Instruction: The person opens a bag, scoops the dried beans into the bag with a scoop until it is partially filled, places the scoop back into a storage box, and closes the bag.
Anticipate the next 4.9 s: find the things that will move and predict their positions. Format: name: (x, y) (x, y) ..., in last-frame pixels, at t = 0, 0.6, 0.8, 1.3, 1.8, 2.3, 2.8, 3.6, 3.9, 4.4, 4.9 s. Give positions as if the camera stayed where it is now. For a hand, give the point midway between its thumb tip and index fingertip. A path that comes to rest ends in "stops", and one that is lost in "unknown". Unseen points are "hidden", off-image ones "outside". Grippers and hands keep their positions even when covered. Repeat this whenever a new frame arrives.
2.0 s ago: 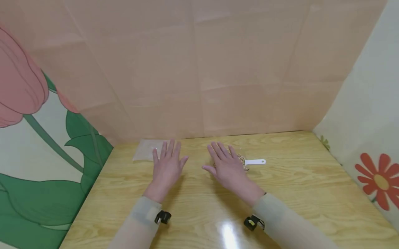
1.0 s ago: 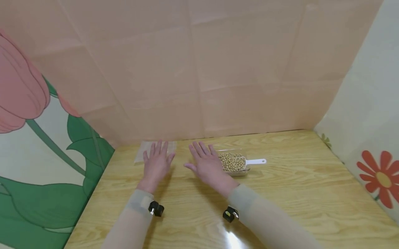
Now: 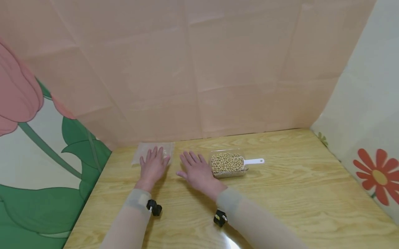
clear plastic zip bag: (151, 151) (152, 152) (152, 153) (152, 156) (153, 155) (154, 156) (155, 157) (167, 157) (174, 156) (180, 156) (185, 157)
left hand: (172, 152) (173, 155) (173, 156) (175, 159) (176, 162) (174, 166) (174, 168) (188, 167) (193, 167) (198, 168) (200, 168)
right hand: (186, 164) (187, 165) (188, 165) (191, 166) (192, 167) (192, 167) (190, 163) (196, 154) (198, 155) (201, 159) (202, 159)

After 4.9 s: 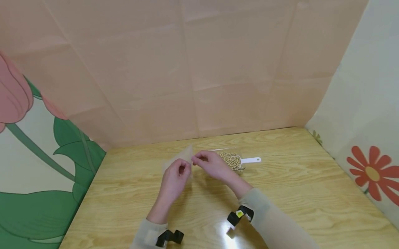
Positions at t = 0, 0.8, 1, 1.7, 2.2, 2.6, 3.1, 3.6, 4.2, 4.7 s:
clear plastic zip bag: (182, 157) (184, 158) (180, 159) (180, 159) (180, 159) (183, 161) (189, 165) stops
left hand: (197, 168) (201, 168) (202, 163) (204, 161) (204, 165) (203, 165) (196, 163) (189, 165) (191, 160) (191, 159)
right hand: (199, 159) (204, 161) (204, 162) (205, 161) (206, 163) (205, 163) (208, 163) (215, 163) (213, 162) (216, 155)

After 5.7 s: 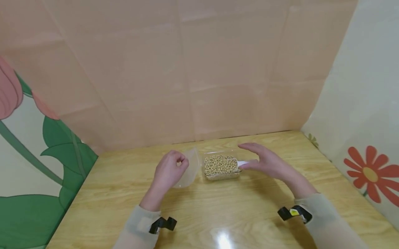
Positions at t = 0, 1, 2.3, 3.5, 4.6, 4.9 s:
white plastic scoop: (240, 163) (240, 164) (238, 154) (237, 159) (231, 161) (231, 160)
right hand: (248, 156) (249, 166) (252, 152) (249, 158) (241, 161) (242, 161)

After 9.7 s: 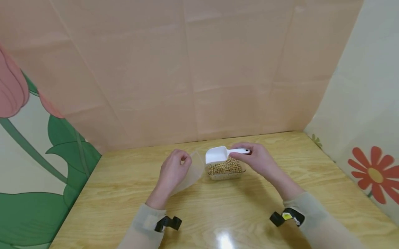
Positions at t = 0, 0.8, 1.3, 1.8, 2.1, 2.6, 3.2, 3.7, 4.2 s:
white plastic scoop: (224, 154) (242, 153) (248, 152) (248, 150) (246, 150) (243, 153) (239, 157) (237, 160) (236, 161)
right hand: (238, 153) (255, 152) (261, 151) (260, 149) (257, 148) (253, 151) (249, 156) (247, 159) (246, 160)

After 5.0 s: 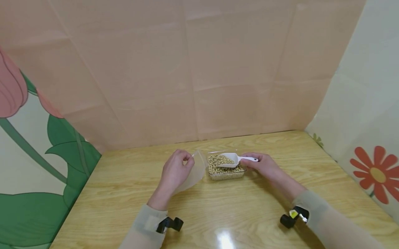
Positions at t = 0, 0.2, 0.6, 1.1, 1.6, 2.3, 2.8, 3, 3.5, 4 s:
white plastic scoop: (236, 160) (236, 158) (236, 156) (235, 154) (224, 154) (214, 157) (213, 156) (213, 157) (213, 157) (215, 154)
right hand: (248, 160) (249, 159) (250, 157) (250, 154) (239, 155) (229, 156) (226, 155) (226, 156) (226, 155) (229, 153)

